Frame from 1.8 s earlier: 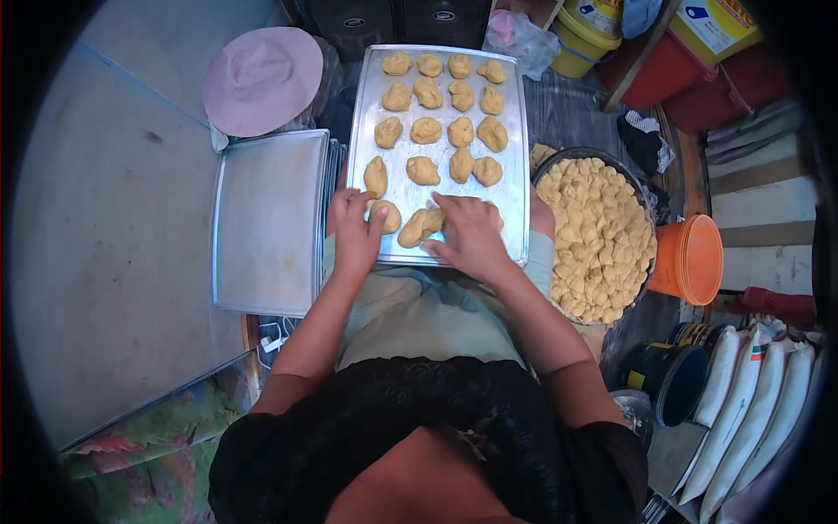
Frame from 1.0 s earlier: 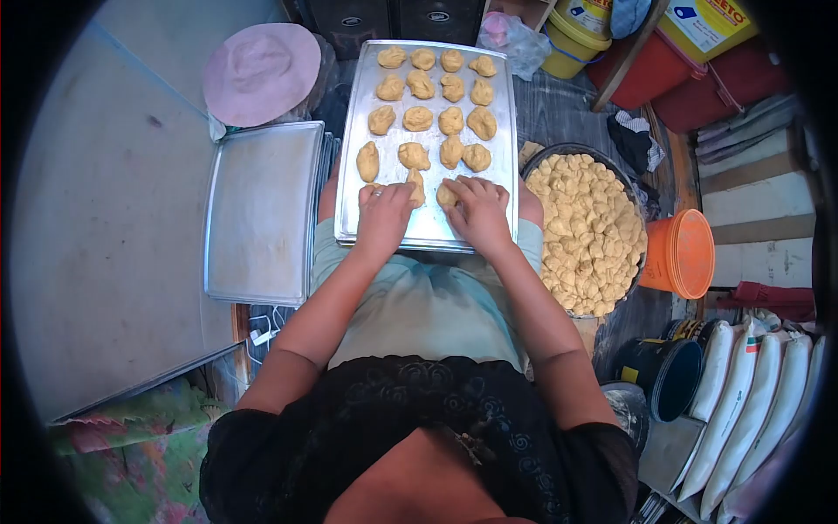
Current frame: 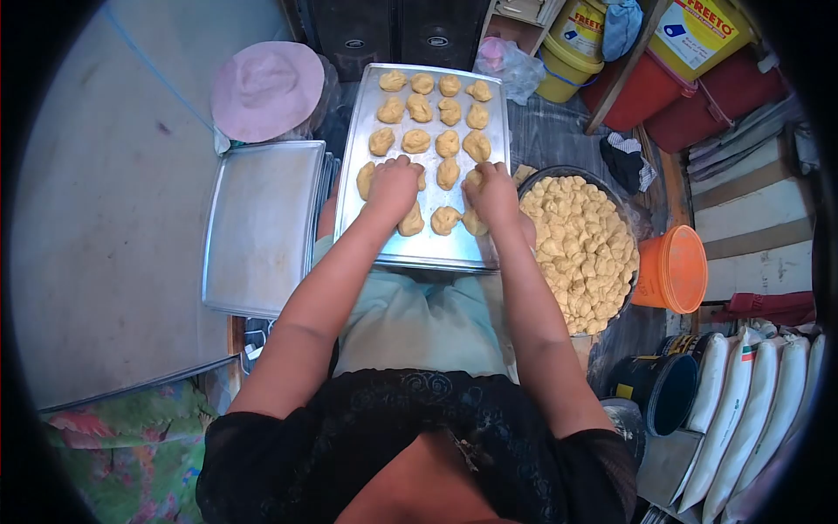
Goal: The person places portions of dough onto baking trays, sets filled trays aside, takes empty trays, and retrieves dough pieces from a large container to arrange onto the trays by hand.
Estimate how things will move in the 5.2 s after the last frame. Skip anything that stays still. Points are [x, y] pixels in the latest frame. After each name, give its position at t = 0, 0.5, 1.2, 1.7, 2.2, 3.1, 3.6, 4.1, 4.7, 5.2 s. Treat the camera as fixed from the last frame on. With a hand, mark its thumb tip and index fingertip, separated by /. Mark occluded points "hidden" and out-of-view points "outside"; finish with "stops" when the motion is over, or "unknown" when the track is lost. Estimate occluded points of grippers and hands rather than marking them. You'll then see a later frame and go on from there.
metal baking tray: [262, 228] [262, 228] [262, 228] [262, 228] [262, 228] [263, 252] [247, 254] [305, 197] [425, 168] [419, 167]
left hand: [412, 185]/[418, 170] [410, 228]/[415, 216] [371, 201]/[361, 185] [380, 174]/[375, 162] [444, 241]/[451, 221] [278, 303]/[266, 313] [247, 313]/[253, 300] [250, 323]/[272, 278] [342, 209]/[331, 186] [347, 213]/[334, 183]
right hand: [471, 187]/[478, 169] [453, 231]/[447, 203] [482, 196]/[490, 176] [471, 186]/[480, 176] [467, 227]/[468, 209] [343, 262]/[330, 249] [339, 261]/[337, 249] [370, 204]/[354, 197] [498, 188]/[505, 176] [453, 75]/[501, 34]

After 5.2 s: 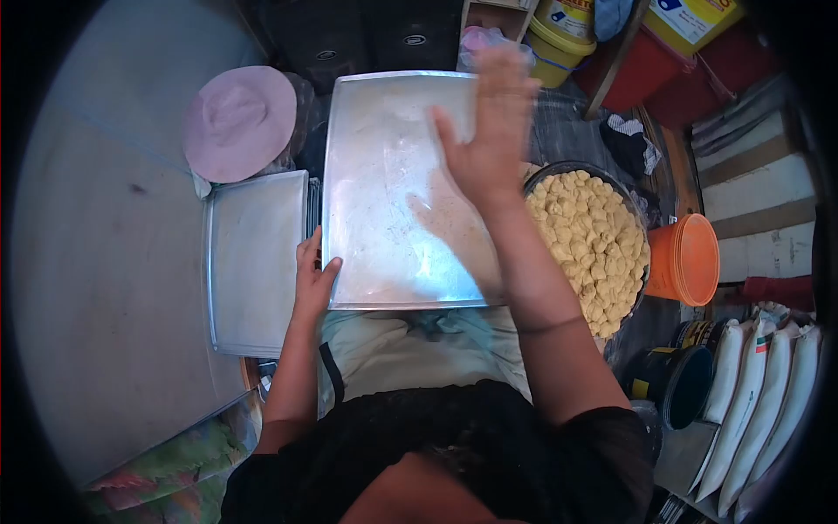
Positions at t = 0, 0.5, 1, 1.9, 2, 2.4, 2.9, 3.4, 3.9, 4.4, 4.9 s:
metal baking tray: [409, 191] [419, 193] [416, 195] [420, 154] stops
clump of dough pieces: hidden hidden hidden hidden hidden hidden [580, 246] [582, 255] [586, 241] [572, 252] [622, 219]
left hand: [336, 260]/[318, 228] [399, 255]/[391, 208] [362, 149]/[357, 134] [573, 210]/[560, 185] [580, 222]/[567, 199] [598, 243]/[596, 224] [590, 242]/[580, 227] [579, 266]/[584, 243] [576, 252]/[591, 216] [553, 251]/[576, 235] [608, 227]/[609, 203]
right hand: [425, 112]/[480, 50] [387, 171]/[402, 133] [522, 169]/[542, 140] [609, 231]/[631, 234] [600, 237]/[619, 231] [623, 238]/[633, 234] [568, 258]/[584, 239] [575, 269]/[592, 253] [583, 248]/[604, 233] [574, 267]/[591, 240] [628, 233]/[641, 213]

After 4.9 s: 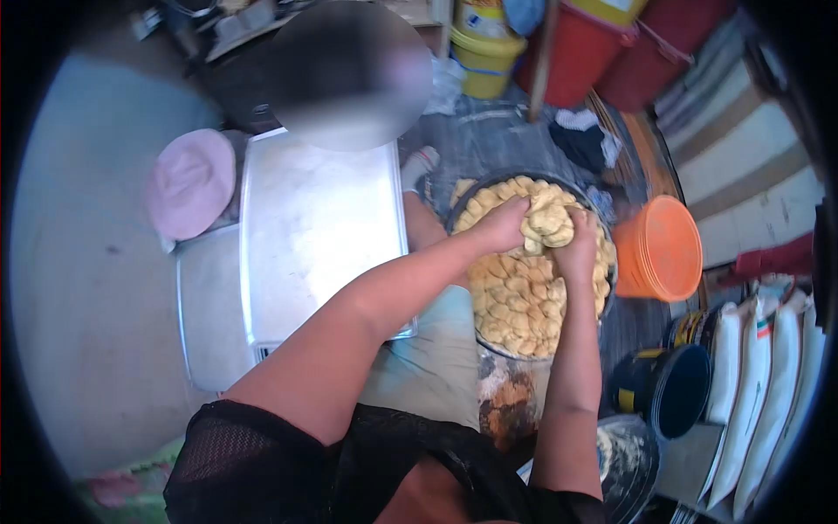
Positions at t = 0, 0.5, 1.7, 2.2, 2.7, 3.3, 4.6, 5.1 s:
clump of dough pieces: [547, 220] [296, 245] [310, 278] stops
dough piece: hidden hidden [305, 172] [315, 131] [328, 134] stops
dough piece: hidden hidden hidden [316, 191] [355, 152] [360, 134] stops
dough piece: hidden hidden [272, 222] hidden hidden [274, 220] [272, 188] [272, 188]
dough piece: hidden hidden hidden hidden hidden [344, 185] hidden [302, 181]
dough piece: hidden hidden hidden hidden hidden hidden [352, 212] [351, 169]
left hand: [527, 233]/[527, 206] [306, 274]/[279, 227] [270, 158]/[273, 149] [290, 150]/[297, 140] [316, 141]/[323, 131] [267, 223]/[264, 214] [310, 184]/[314, 170] [286, 230]/[286, 220]
right hand: [552, 235]/[563, 208] [312, 251]/[302, 211] [309, 179]/[304, 165] [309, 198]/[316, 189] [352, 142]/[355, 127] [331, 189]/[333, 170] [344, 221]/[349, 204] [347, 180]/[362, 164]

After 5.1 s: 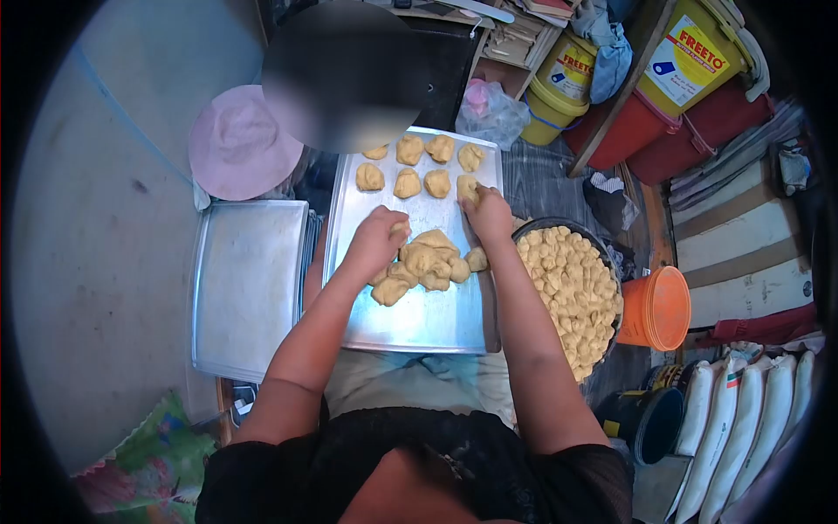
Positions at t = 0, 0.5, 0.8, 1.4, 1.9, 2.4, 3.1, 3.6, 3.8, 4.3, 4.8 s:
clump of dough pieces: [423, 265] [423, 265] [423, 265] [423, 265] [423, 265] [423, 265] [423, 265] [423, 265] [423, 265] [407, 297] [401, 301]
dough piece: [398, 231] [375, 241] [367, 215] stops
dough piece: hidden [433, 240] [399, 226] [402, 223] [400, 216] [407, 223] stops
dough piece: hidden hidden hidden hidden hidden hidden hidden hidden hidden [388, 278] [370, 256]
dough piece: hidden hidden hidden hidden hidden hidden hidden hidden hidden [439, 300] [402, 261]
left hand: [406, 231]/[405, 220] [370, 240]/[369, 233] [371, 223]/[363, 218] [392, 227]/[401, 213] [433, 235]/[441, 224] [403, 226]/[407, 216] [381, 186]/[379, 167] [408, 193]/[407, 177] [403, 212]/[400, 195] [392, 288]/[388, 267] [376, 259]/[369, 251]
right hand: [464, 199]/[476, 188] [439, 242]/[439, 230] [405, 252]/[416, 235] [466, 248]/[478, 225] [462, 230]/[476, 216] [433, 233]/[431, 212] [437, 192]/[438, 172] [430, 233]/[435, 215] [430, 229]/[440, 210] [434, 321]/[439, 288] [405, 260]/[412, 246]

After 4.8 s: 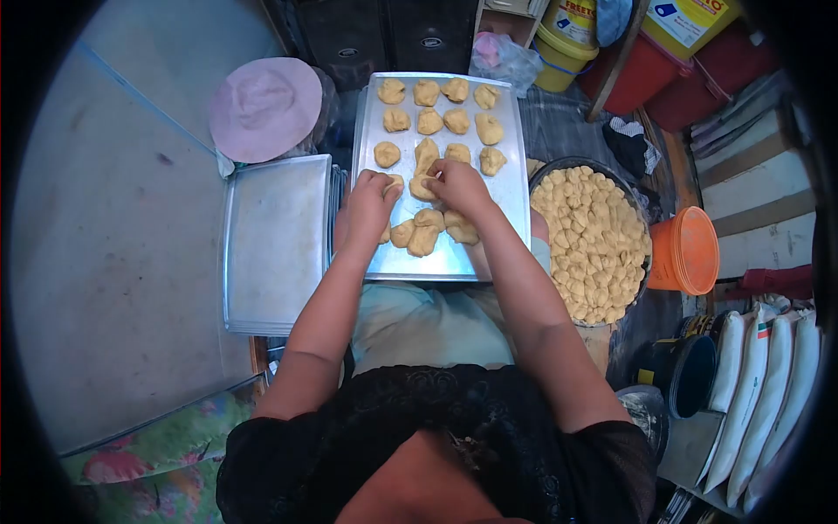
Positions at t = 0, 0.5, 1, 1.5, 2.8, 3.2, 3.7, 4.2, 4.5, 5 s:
dough piece: [424, 187] [430, 193] hidden hidden [428, 205] stops
dough piece: hidden hidden hidden hidden hidden hidden [428, 240] [455, 238] [464, 237] [456, 236]
left hand: [398, 187]/[391, 182] [422, 203]/[429, 198] [449, 198]/[454, 186] [454, 202]/[455, 188] [465, 262]/[462, 240] [466, 246]/[467, 233] [429, 267]/[426, 253] [460, 254]/[463, 239] [460, 244]/[462, 228] [406, 237]/[404, 222]
right hand: [427, 188]/[433, 175] [477, 177]/[479, 171] [476, 216]/[489, 179] [499, 216]/[504, 199] [519, 221]/[509, 213] [522, 237]/[520, 221] [570, 224]/[582, 209] [490, 241]/[499, 229] [478, 212]/[474, 181] [461, 257]/[457, 228]

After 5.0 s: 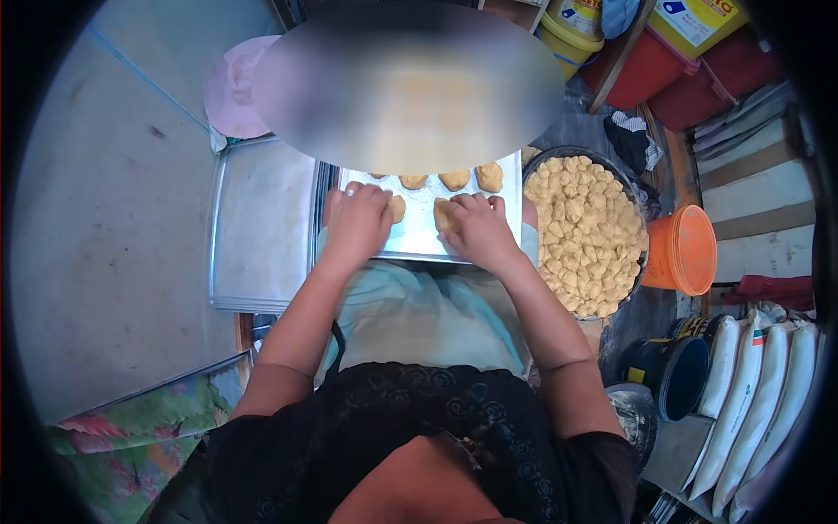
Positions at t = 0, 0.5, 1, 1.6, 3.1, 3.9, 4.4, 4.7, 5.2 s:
metal baking tray: [263, 220] [263, 220] [263, 220] [263, 220] [263, 220] [259, 226] [282, 214] [344, 155] [423, 146]
dough piece: [479, 221] [479, 221] [479, 221] [479, 221] [471, 212] [465, 219] [461, 224] hidden hidden
left hand: [390, 212]/[389, 196] [381, 216]/[377, 194] [385, 168]/[376, 146] [380, 128]/[381, 115] [343, 190]/[337, 174] [306, 298]/[292, 275] [344, 318]/[315, 272] [268, 237]/[270, 229] [356, 181]/[339, 151]
right hand: [446, 235]/[444, 205] [395, 224]/[397, 206] [408, 184]/[404, 157] [450, 165]/[459, 141] [469, 217]/[475, 187] [380, 228]/[372, 203] [307, 236]/[305, 224] [429, 193]/[424, 173] [512, 180]/[521, 172]

